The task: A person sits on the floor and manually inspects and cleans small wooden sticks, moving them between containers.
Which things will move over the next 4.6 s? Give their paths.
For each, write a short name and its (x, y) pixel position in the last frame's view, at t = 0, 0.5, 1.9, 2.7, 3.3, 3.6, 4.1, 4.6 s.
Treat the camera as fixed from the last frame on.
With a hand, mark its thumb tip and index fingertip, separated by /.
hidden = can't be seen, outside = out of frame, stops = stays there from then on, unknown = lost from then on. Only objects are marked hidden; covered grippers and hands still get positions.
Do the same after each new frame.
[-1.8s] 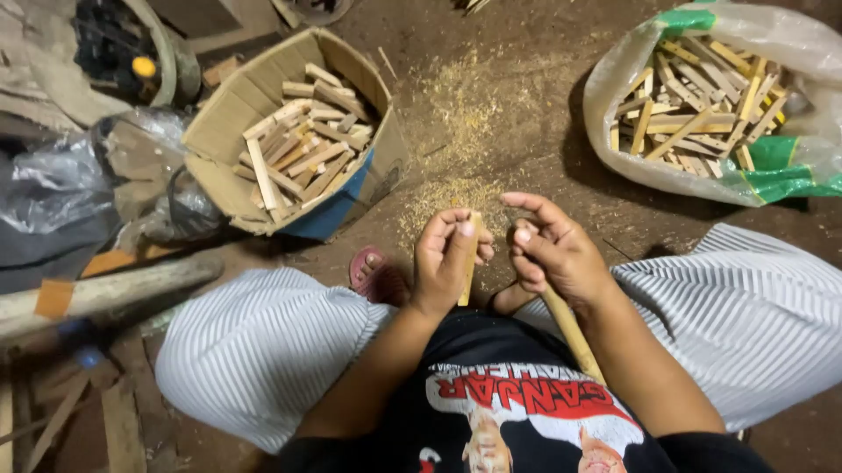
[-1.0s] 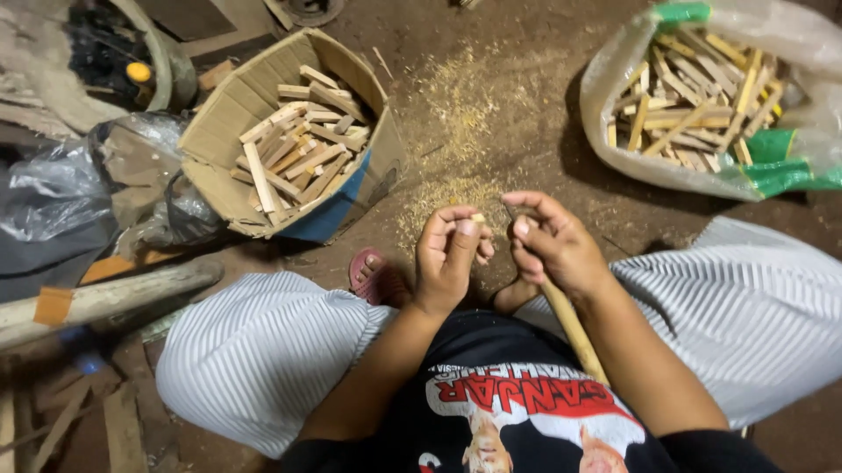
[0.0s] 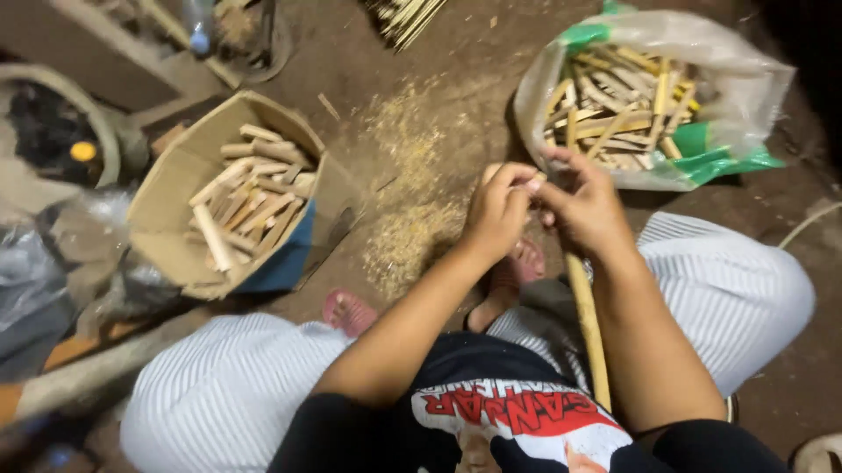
knife with long wooden handle: (580, 286) (677, 215) (468, 338) (491, 357) (502, 339) (496, 356) (488, 358) (505, 329)
small wooden stick: (531, 184) (656, 104) hidden hidden hidden hidden hidden hidden
small wooden stick: hidden hidden (397, 303) (411, 289) (422, 306) (407, 287) (408, 288) (414, 308)
left hand: (529, 183)/(535, 172) (321, 132)/(316, 113) (380, 273)/(358, 251) (413, 294)/(408, 278) (419, 289)/(410, 273) (402, 284)/(408, 268) (405, 286)/(403, 277) (404, 282)/(412, 271)
right hand: (531, 182)/(541, 149) (689, 96)/(704, 85) (397, 275)/(381, 242) (424, 301)/(413, 267) (449, 278)/(430, 257) (441, 296)/(423, 262) (428, 305)/(410, 272) (454, 262)/(440, 240)

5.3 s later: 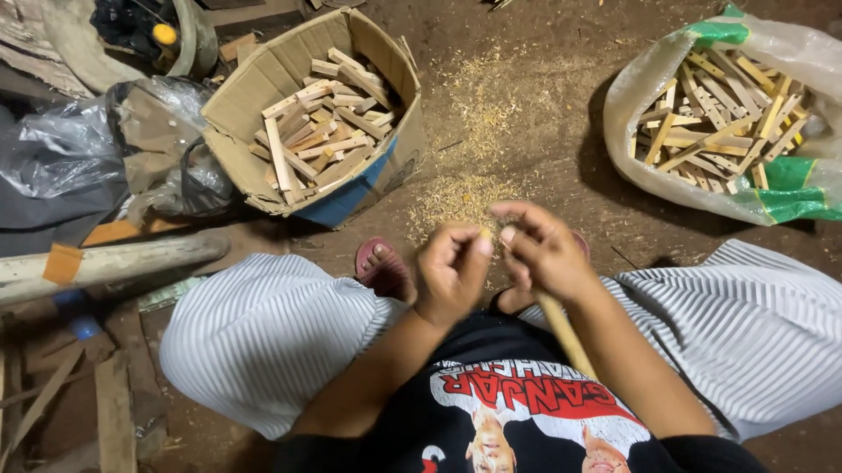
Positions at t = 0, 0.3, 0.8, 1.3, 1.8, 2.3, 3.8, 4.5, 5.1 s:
knife with long wooden handle: (553, 310) (549, 319) (557, 303) (565, 311) (556, 318) (557, 314) (552, 323) (551, 321) (572, 304)
small wooden stick: (483, 246) (482, 237) (460, 224) (483, 289) (490, 230) (491, 232) (480, 237) (483, 237) (493, 230)
left hand: (487, 239)/(482, 231) (473, 232)/(474, 224) (436, 210)/(424, 178) (511, 274)/(505, 243) (491, 241)/(487, 220) (490, 235)/(484, 216) (479, 237)/(480, 229) (472, 230)/(486, 238) (481, 221)/(505, 230)
right hand: (508, 236)/(496, 214) (506, 255)/(494, 215) (519, 222)/(501, 200) (500, 247)/(499, 211) (509, 243)/(502, 211) (511, 237)/(500, 212) (503, 255)/(491, 224) (505, 249)/(494, 221) (534, 220)/(528, 193)

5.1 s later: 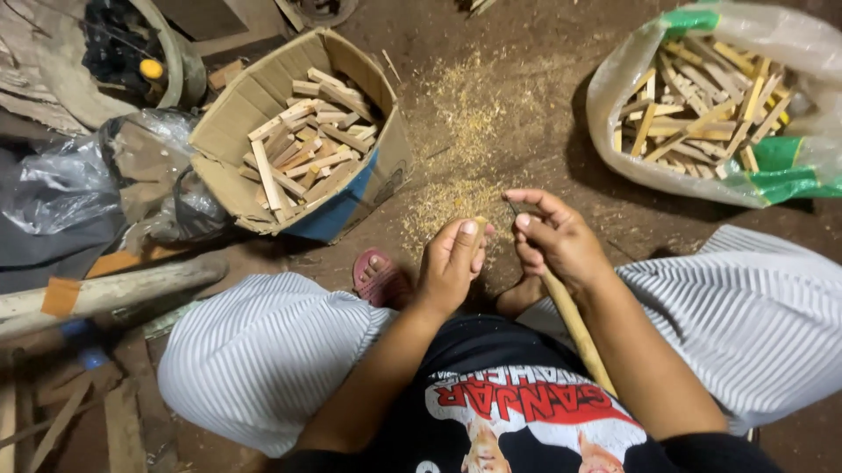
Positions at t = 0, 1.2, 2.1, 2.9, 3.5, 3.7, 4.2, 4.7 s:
knife with long wooden handle: (563, 302) (694, 247) (630, 298) (580, 299) (562, 315) (550, 329) stops
small wooden stick: (479, 234) (665, 147) hidden hidden hidden hidden hidden hidden
small wooden stick: hidden hidden hidden (276, 145) (439, 197) (470, 233) (468, 242) (474, 240)
left hand: (466, 226)/(491, 232) (676, 162)/(678, 126) (302, 138)/(294, 128) (240, 126)/(244, 119) (444, 201)/(439, 189) (473, 242)/(467, 219) (472, 249)/(468, 227) (472, 242)/(476, 228)
right hand: (520, 221)/(511, 194) (695, 116)/(703, 102) (556, 189)/(548, 160) (531, 215)/(515, 189) (517, 233)/(508, 193) (492, 255)/(484, 216) (495, 255)/(481, 228) (501, 262)/(487, 223)

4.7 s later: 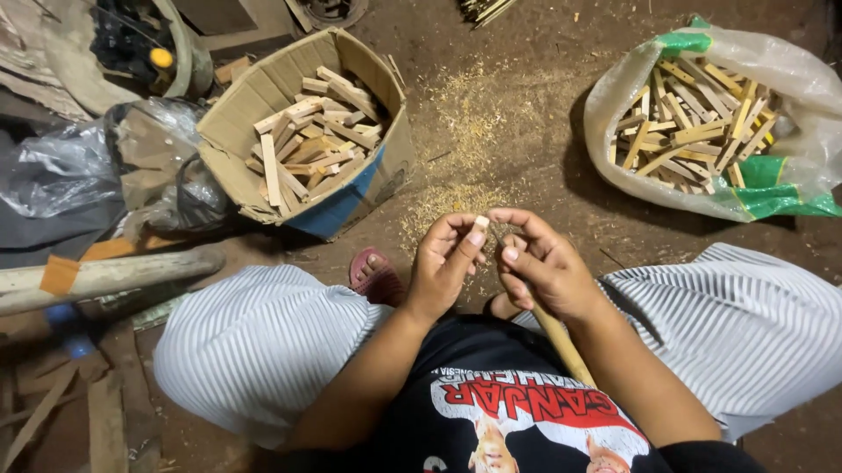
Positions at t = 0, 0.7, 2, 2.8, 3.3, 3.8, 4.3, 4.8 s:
small wooden stick: (479, 233) (480, 233) (479, 238) (482, 242) (478, 242) (472, 246) (451, 272) (493, 285)
left hand: (477, 234)/(481, 222) (472, 233)/(488, 236) (468, 238)/(484, 238) (475, 237)/(490, 242) (473, 238)/(486, 249) (456, 239)/(485, 251) (401, 215)/(433, 257) (503, 274)/(510, 253)
right hand: (505, 254)/(492, 216) (519, 241)/(508, 208) (503, 255)/(493, 220) (500, 263)/(488, 230) (496, 265)/(485, 233) (509, 254)/(497, 217) (512, 239)/(498, 216) (502, 250)/(505, 210)

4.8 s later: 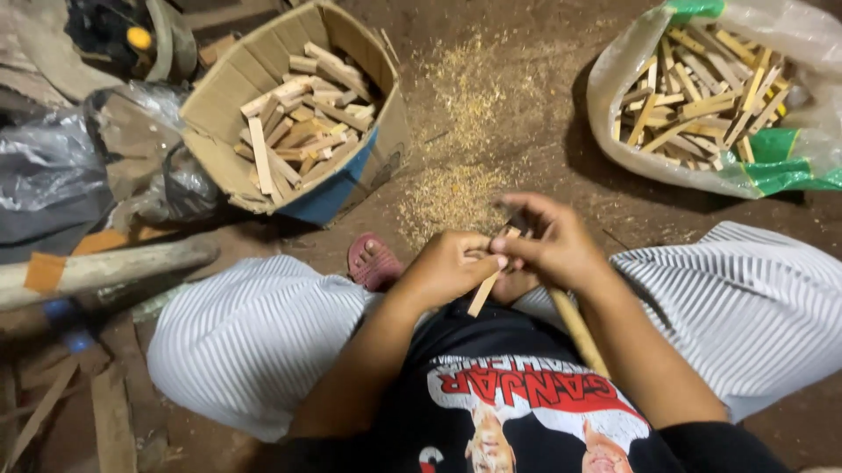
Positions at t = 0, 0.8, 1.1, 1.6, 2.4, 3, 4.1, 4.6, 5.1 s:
knife with long wooden handle: (563, 305) (553, 309) (580, 298) (547, 316) (549, 313) (546, 316) (550, 321) (557, 306) (685, 295)
small wooden stick: (493, 273) (485, 231) (488, 246) (481, 230) (476, 229) (479, 234) (476, 241) (472, 234) (610, 177)
left hand: (503, 263)/(510, 240) (485, 241)/(483, 222) (498, 244)/(496, 223) (477, 230)/(480, 225) (475, 229)/(480, 226) (472, 231)/(487, 235) (462, 232)/(481, 252) (458, 223)/(487, 242) (547, 217)/(551, 218)
right hand: (502, 238)/(504, 196) (504, 239)/(492, 214) (545, 210)/(535, 185) (499, 249)/(489, 215) (501, 244)/(486, 218) (497, 254)/(485, 218) (503, 255)/(490, 217) (515, 229)/(505, 203) (640, 166)/(653, 124)

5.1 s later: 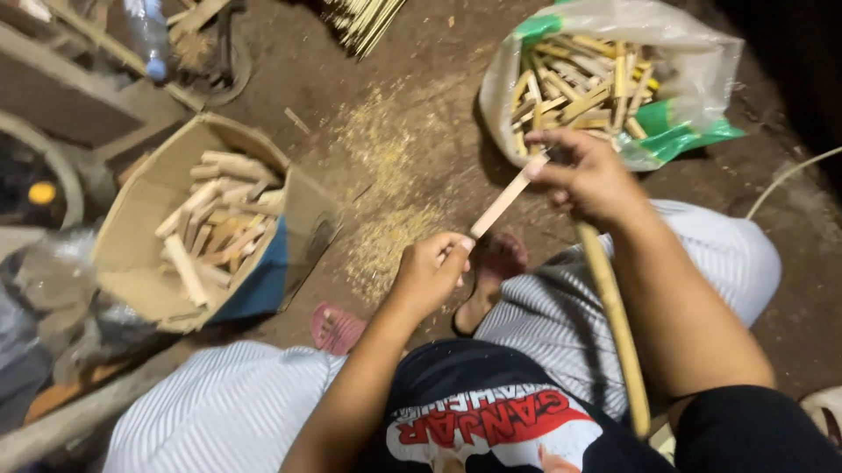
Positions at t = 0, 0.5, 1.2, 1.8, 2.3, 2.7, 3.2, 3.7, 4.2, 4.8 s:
knife with long wooden handle: (606, 286) (684, 187) (652, 185) (746, 108) (723, 157) (657, 181) (651, 149) (701, 138) (488, 322) (447, 339)
small wooden stick: (508, 196) (643, 86) hidden hidden hidden hidden hidden hidden hidden hidden
small wooden stick: hidden hidden hidden hidden hidden hidden hidden hidden (190, 225) (363, 313)
white and green plastic sack of sticks: (605, 85) (597, 92) (611, 84) (689, 32) (625, 91) (599, 120) (594, 117) (588, 109) stops
left hand: (464, 248)/(472, 245) (523, 129)/(504, 153) (522, 81)/(523, 107) (575, 5)/(577, 11) (497, 51)/(500, 71) (578, 147)/(589, 130) (544, 71)/(562, 49) (284, 162)/(282, 149) (228, 226)/(231, 214) (327, 283)/(330, 276)
right hand: (530, 179)/(529, 138) (658, 67)/(664, 55) (678, 110)/(712, 123) outside (759, 69)/(803, 45) (621, 63)/(626, 41) (663, 52)/(709, 12) (665, 27)/outside (426, 276)/(407, 243) (393, 289)/(371, 270)

